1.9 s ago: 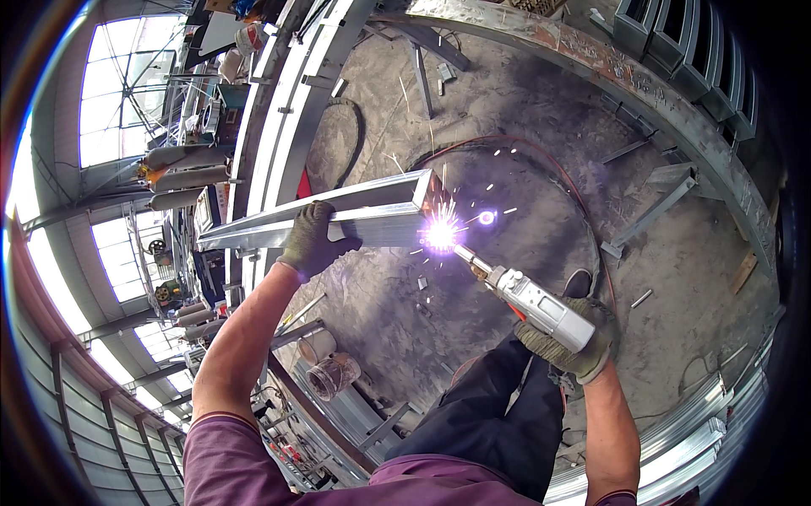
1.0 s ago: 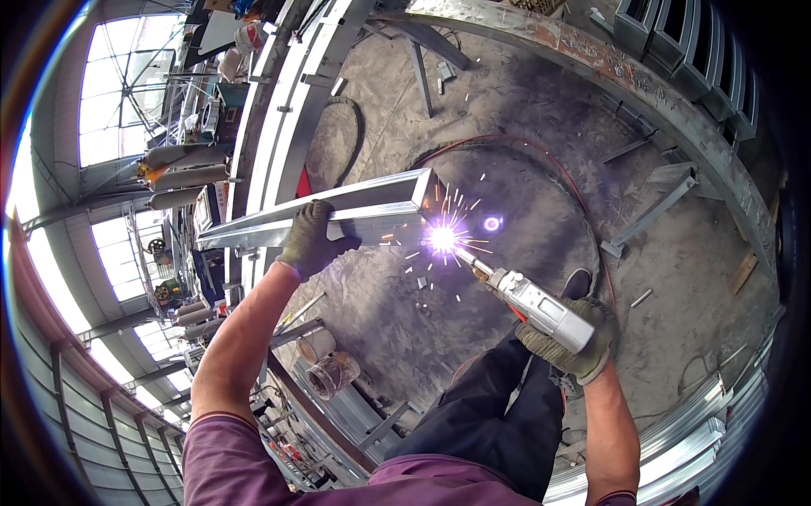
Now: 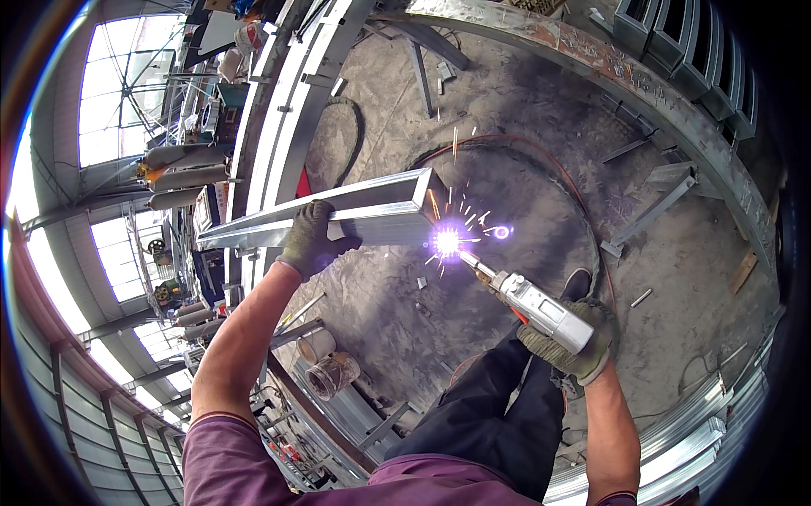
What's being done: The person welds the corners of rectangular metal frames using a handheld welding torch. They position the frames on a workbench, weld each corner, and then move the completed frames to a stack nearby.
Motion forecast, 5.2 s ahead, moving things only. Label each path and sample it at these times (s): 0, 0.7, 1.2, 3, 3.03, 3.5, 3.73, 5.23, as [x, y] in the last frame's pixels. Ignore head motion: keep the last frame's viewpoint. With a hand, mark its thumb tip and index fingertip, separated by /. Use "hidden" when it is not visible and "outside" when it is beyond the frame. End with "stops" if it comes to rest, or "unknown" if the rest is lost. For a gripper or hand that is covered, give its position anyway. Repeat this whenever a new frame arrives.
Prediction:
long rectangular metal frame: [323, 218] [324, 218] [317, 219] [312, 223] [313, 218] [314, 195] [314, 201] [311, 186]
handheld welding torch with hose: [536, 307] [534, 307] [543, 331] outside outside [608, 18] [601, 34] [598, 16]
left hand: [356, 245]/[333, 210] [355, 244]/[333, 210] [364, 246]/[342, 214] [379, 243]/[370, 227] [378, 237]/[369, 223] [365, 221]/[356, 203] [366, 231]/[357, 211] [365, 202]/[358, 185]
right hand: [528, 336]/[530, 317] [533, 333]/[531, 314] [534, 356]/[547, 346] outside outside [590, 19]/[609, 28] [600, 46]/[607, 38] [620, 121]/[634, 132]

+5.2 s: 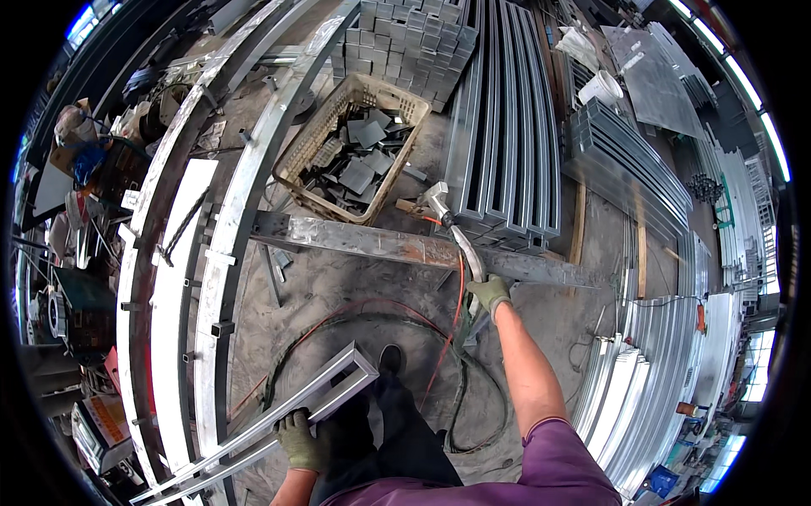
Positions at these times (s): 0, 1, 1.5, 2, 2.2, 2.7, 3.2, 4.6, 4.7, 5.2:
long rectangular metal frame: [266, 430] [264, 435] [246, 448] [242, 451] [246, 446] [255, 427] [260, 430] [319, 450] [327, 453] [393, 475]
left hand: [322, 425]/[308, 415] [325, 426]/[307, 412] [333, 421]/[311, 405] [334, 440]/[314, 411] [249, 463]/[232, 443] [202, 470]/[192, 455] [219, 455]/[212, 450] [210, 474]/[210, 469] [213, 478]/[212, 473] [266, 505]/[250, 494]
right hand: [468, 285]/[475, 284] [464, 262]/[478, 255] [485, 281]/[494, 271] [441, 391]/[443, 386] [324, 449]/[333, 441] [255, 449]/[265, 455] [263, 457]/[272, 457] [307, 462]/[305, 462] [316, 466]/[313, 466] [391, 491]/[382, 487]

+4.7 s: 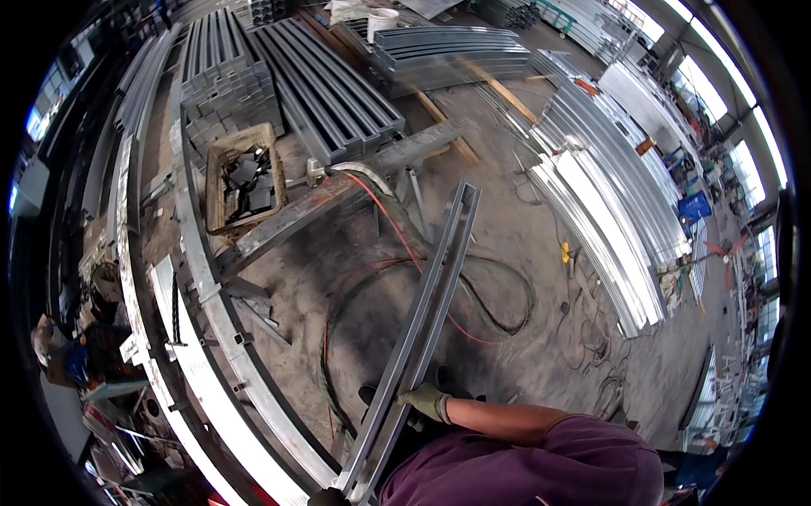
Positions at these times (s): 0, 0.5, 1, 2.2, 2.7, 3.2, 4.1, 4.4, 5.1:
long rectangular metal frame: [397, 386] [427, 360] [473, 315] [516, 178] [511, 142] [501, 111] [483, 61] [473, 53] [472, 56]
left hand: [346, 501]/[343, 499] [395, 471]/[376, 476] [441, 396]/[430, 400] [531, 195]/[521, 201] [493, 146]/[485, 153] [484, 92]/[476, 96] [469, 47]/[467, 50] stops
right hand: [396, 399]/[397, 405] [462, 358]/[456, 367] [505, 291]/[502, 301] [541, 147]/[540, 154] [524, 116]/[523, 122] [514, 84]/[513, 88] [510, 53]/[507, 56] stops

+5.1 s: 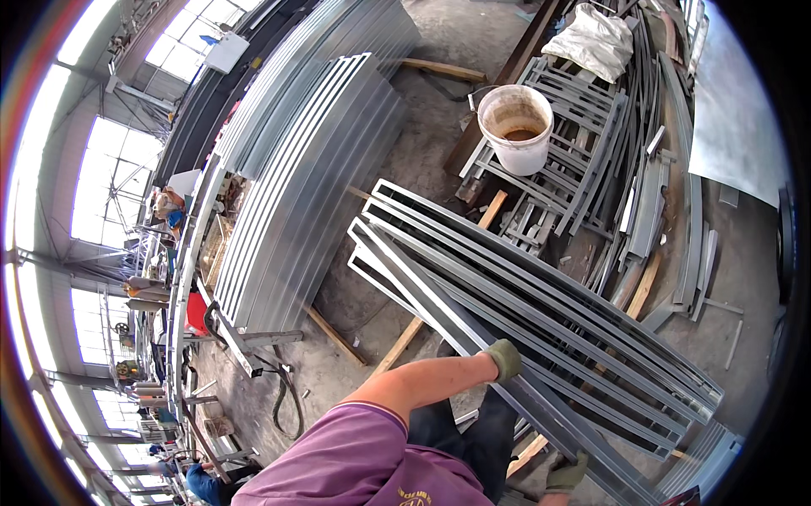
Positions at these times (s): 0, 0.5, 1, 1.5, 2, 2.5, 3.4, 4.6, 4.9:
long rectangular metal frame: [507, 377] [535, 374] [548, 376] [557, 368] [503, 355] [503, 355] [503, 355] hidden hidden
left hand: [506, 372]/[505, 370] [513, 353]/[513, 343] [392, 386]/[389, 381] [399, 403]/[397, 398] [414, 421]/[411, 418] [378, 413]/[382, 412] [462, 469]/[473, 468] [403, 478]/[409, 468] [419, 470]/[424, 459]
right hand: [584, 450]/[577, 447] [588, 414]/[584, 411] [590, 378]/[585, 384] [597, 376]/[592, 379] [558, 409]/[555, 410] [530, 364]/[531, 367] [386, 337]/[393, 335] [313, 427]/[311, 420] [311, 432]/[309, 427]

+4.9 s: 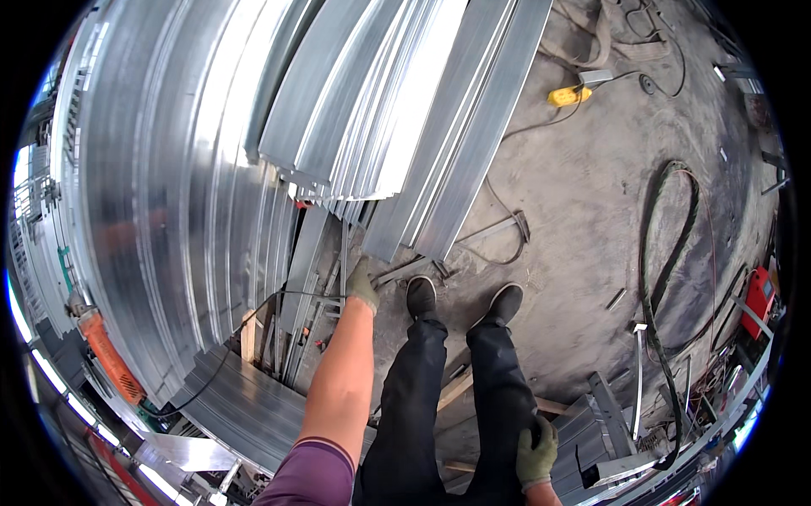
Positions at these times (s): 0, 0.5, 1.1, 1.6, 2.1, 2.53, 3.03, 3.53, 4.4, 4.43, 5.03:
long galvanized metal channel: [437, 133] [442, 142] [455, 137] [476, 139] [577, 93] [655, 75] [720, 154] [702, 148] [770, 208] [771, 208] hidden
long galvanized metal channel: [488, 133] [488, 133] [488, 133] [490, 143] [556, 98] [641, 76] [702, 150] [688, 146] [765, 206] [766, 205] hidden
left hand: [361, 255]/[369, 262] [387, 249]/[392, 253] [397, 236]/[398, 237] [421, 248]/[419, 253] [499, 319]/[497, 321] [513, 352]/[512, 358] [585, 332]/[563, 334] [669, 80]/[641, 105] [692, 90]/[697, 117] [698, 94]/[705, 120] unknown
right hand: [525, 433]/[540, 419] [533, 430]/[548, 417] [535, 429]/[550, 415] [534, 428]/[549, 414] [545, 269]/[531, 263] [644, 298]/[625, 295] [649, 424]/[639, 406] [650, 460]/[642, 440] [678, 500]/[679, 492] [679, 495]/[681, 488] unknown

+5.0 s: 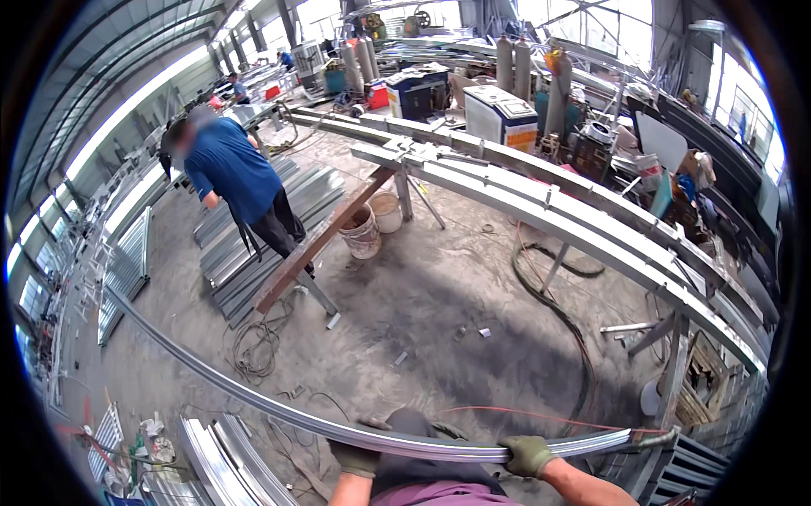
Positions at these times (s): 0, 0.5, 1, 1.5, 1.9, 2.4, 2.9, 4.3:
long galvanized metal channel: [336, 431] [393, 355] [425, 266] [475, 228] [481, 206] [489, 204] [510, 196] [565, 259]
long galvanized metal channel: [336, 438] [389, 375] [410, 286] [459, 250] [468, 229] [474, 231] [471, 250] [496, 310]
left hand: [326, 423]/[355, 419] [398, 367]/[416, 363] [446, 291]/[459, 292] [493, 258]/[511, 258] [502, 242]/[523, 242] [498, 240]/[518, 239] [513, 239]/[520, 236] [494, 232]/[496, 232]
right hand: [504, 461]/[498, 448] [583, 413]/[579, 404] [530, 331]/[529, 332] [567, 283]/[563, 289] [576, 254]/[575, 261] [585, 238]/[578, 242] [589, 232]/[582, 233] [559, 250]/[557, 252]

